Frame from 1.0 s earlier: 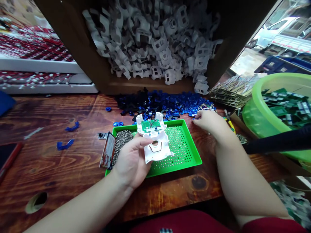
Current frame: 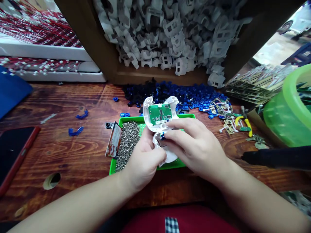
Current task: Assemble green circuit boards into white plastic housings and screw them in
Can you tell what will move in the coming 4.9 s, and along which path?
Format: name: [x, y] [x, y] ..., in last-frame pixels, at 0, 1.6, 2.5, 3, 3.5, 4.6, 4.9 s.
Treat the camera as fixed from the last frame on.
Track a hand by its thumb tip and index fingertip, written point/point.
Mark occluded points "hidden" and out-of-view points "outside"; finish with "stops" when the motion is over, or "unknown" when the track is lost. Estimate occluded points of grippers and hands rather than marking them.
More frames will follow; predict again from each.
white plastic housing with green circuit board: [161, 129] [171, 137] [171, 145] stops
small round blue plastic piece: [162, 137] [170, 144] stops
narrow green circuit board with wire: hidden hidden [164, 122] [169, 127] [170, 126] [187, 111] [191, 107]
left hand: [169, 155]/[167, 119] [175, 147]/[165, 126] [168, 129]/[168, 119] [168, 131]/[166, 125] [163, 128]/[164, 123] [187, 131]/[174, 126] [180, 134]/[167, 130]
right hand: [169, 142]/[167, 136] [211, 110]/[217, 109] [184, 136]/[184, 114] [178, 134]/[176, 125] [180, 130]/[179, 123] unknown

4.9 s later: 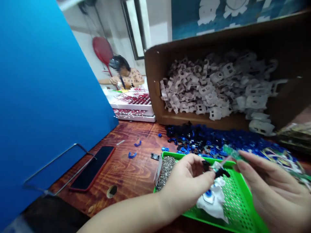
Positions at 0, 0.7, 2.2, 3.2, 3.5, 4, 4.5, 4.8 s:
white plastic housing with green circuit board: [213, 194] [213, 194] [213, 194] [213, 194] [213, 194] [212, 184] [217, 187] [218, 175]
small round blue plastic piece: [208, 194] [208, 194] [208, 194] [208, 194] [208, 194] [210, 190] [214, 189] [212, 180]
narrow green circuit board with wire: [232, 153] [213, 161] [207, 156] [207, 158] [210, 159] [218, 149] [210, 160] [226, 152]
black plastic bracket: [218, 171] [211, 167] [209, 164] [208, 168] [211, 166] [216, 154] [210, 163] [226, 155]
left hand: [222, 176]/[209, 169] [220, 172]/[214, 167] [206, 157]/[203, 157] [207, 159]/[202, 159] [211, 161]/[206, 161] [223, 225]/[200, 188] [229, 217]/[213, 191] [234, 214]/[215, 175]
right hand: [239, 167]/[245, 153] [223, 173]/[219, 161] [212, 175]/[210, 153] [209, 177]/[212, 161] [213, 176]/[214, 160] [221, 164]/[222, 149] [217, 163]/[212, 160] [238, 159]/[227, 152]

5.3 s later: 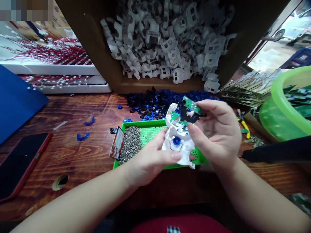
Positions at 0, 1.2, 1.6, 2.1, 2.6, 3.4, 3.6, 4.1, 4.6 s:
white plastic housing with green circuit board: [178, 135] [166, 121] [165, 121] [166, 121] [165, 121] [164, 121] [167, 123] [168, 146] [183, 206]
narrow green circuit board with wire: [193, 106] [170, 131] [167, 129] [169, 129] [167, 130] [165, 129] [166, 131] [169, 154] [182, 214]
black plastic bracket: [189, 116] [173, 134] [170, 134] [170, 133] [169, 134] [166, 133] [168, 135] [172, 161] [185, 219]
dark electric screwdriver: [282, 152] [282, 152] [282, 152] [282, 152] [282, 152] [282, 152] [282, 152] [294, 136] [300, 128]
left hand: [186, 160]/[183, 130] [177, 137]/[169, 114] [174, 133]/[167, 111] [174, 130]/[171, 114] [175, 132]/[173, 116] [173, 130]/[171, 118] [173, 132]/[173, 122] [180, 162]/[179, 149] [197, 226]/[189, 197]
right hand: [190, 127]/[200, 104] [182, 146]/[176, 127] [178, 144]/[170, 127] [182, 126]/[182, 118] [177, 132]/[179, 130] [174, 131]/[174, 130] [174, 131]/[172, 127] unknown

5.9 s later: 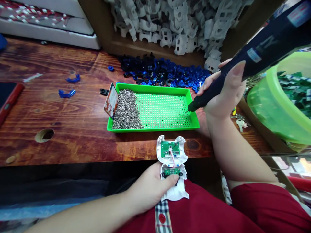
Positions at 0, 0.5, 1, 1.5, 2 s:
dark electric screwdriver: [255, 57] [254, 79] [245, 121] [246, 122] [259, 98]
right hand: [241, 66]/[218, 69] [290, 63]/[251, 64] unknown

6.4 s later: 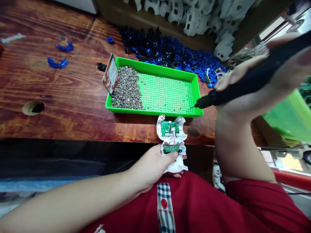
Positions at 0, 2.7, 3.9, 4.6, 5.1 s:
dark electric screwdriver: [258, 75] [261, 67] [237, 94] [225, 88] [225, 88]
right hand: outside/[280, 49] [286, 48]/[257, 53] unknown

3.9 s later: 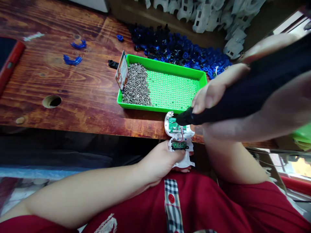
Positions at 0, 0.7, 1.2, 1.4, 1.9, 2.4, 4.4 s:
dark electric screwdriver: [253, 87] [240, 83] [240, 82] [236, 84] [238, 77] [264, 65] [248, 149]

